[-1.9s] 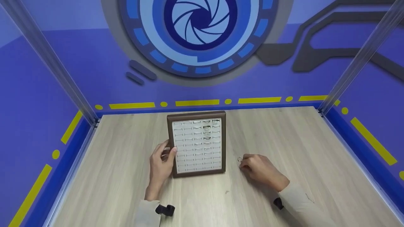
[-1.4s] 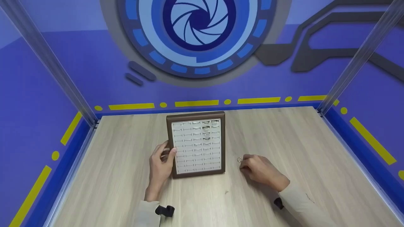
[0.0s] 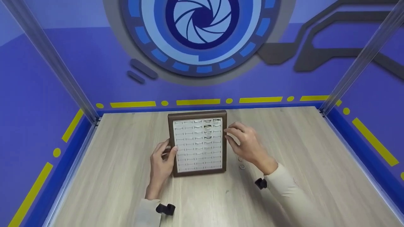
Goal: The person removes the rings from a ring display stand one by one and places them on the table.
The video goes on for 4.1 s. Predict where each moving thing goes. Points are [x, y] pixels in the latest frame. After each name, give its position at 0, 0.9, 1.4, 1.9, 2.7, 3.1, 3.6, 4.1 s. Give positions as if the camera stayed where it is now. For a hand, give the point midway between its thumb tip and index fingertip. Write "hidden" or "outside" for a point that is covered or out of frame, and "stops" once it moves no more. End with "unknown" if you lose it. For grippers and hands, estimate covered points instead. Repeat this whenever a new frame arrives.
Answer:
dark gold ring: [217, 121] [217, 120] [216, 120] [217, 121] [220, 124] [225, 131] [232, 138] [240, 147]
right hand: [228, 136] [217, 122] [218, 122] [220, 124] [224, 128] [227, 136] [235, 144] [242, 153]

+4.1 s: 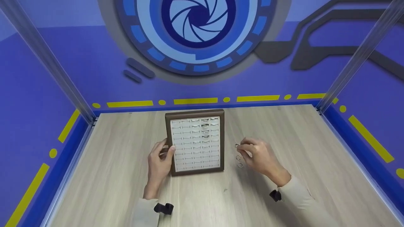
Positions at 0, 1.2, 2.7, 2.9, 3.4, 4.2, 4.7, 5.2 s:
dark gold ring: [237, 146] [247, 163] hidden hidden hidden [247, 164] stops
right hand: [240, 151] [249, 166] [238, 155] [231, 152] [218, 145] [207, 141] stops

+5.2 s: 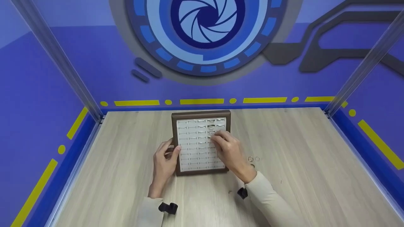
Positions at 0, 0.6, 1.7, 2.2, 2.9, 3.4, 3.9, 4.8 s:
thin gold ring: [211, 137] [215, 138] [239, 149] [249, 155] [257, 164] [259, 167] [259, 167] hidden
right hand: [214, 142] [217, 144] [241, 156] [251, 161] [259, 169] [261, 170] [261, 170] [253, 154]

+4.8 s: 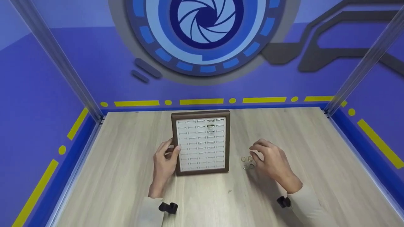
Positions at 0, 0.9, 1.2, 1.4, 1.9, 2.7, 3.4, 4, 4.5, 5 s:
wide shiny silver ring: [211, 132] [211, 132] [211, 132] [211, 132] [211, 131] [211, 131] [211, 131] [215, 135] [225, 144] [236, 156]
right hand: [253, 154] [229, 141] [223, 139] [219, 138] [213, 136] [213, 135] [214, 136] [217, 140] [228, 148] [240, 161]

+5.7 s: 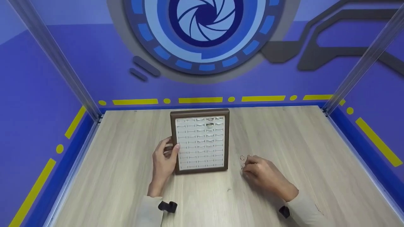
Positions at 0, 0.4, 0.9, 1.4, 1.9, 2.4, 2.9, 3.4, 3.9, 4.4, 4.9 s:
right hand: [246, 174] [247, 177] [248, 177] [248, 177] [248, 178] [248, 174] [244, 165] [236, 154] [228, 146] [221, 138] [216, 133]

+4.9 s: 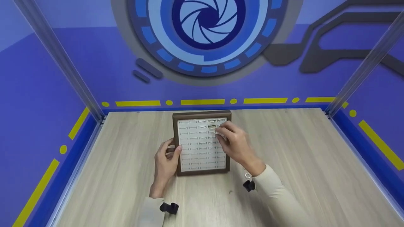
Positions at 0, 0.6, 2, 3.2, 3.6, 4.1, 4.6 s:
gold band ring: [212, 127] [211, 127] [212, 126] [217, 129] [222, 136] [232, 147] [244, 155]
right hand: [218, 135] [213, 130] [215, 130] [219, 134] [224, 141] [235, 153] [246, 161]

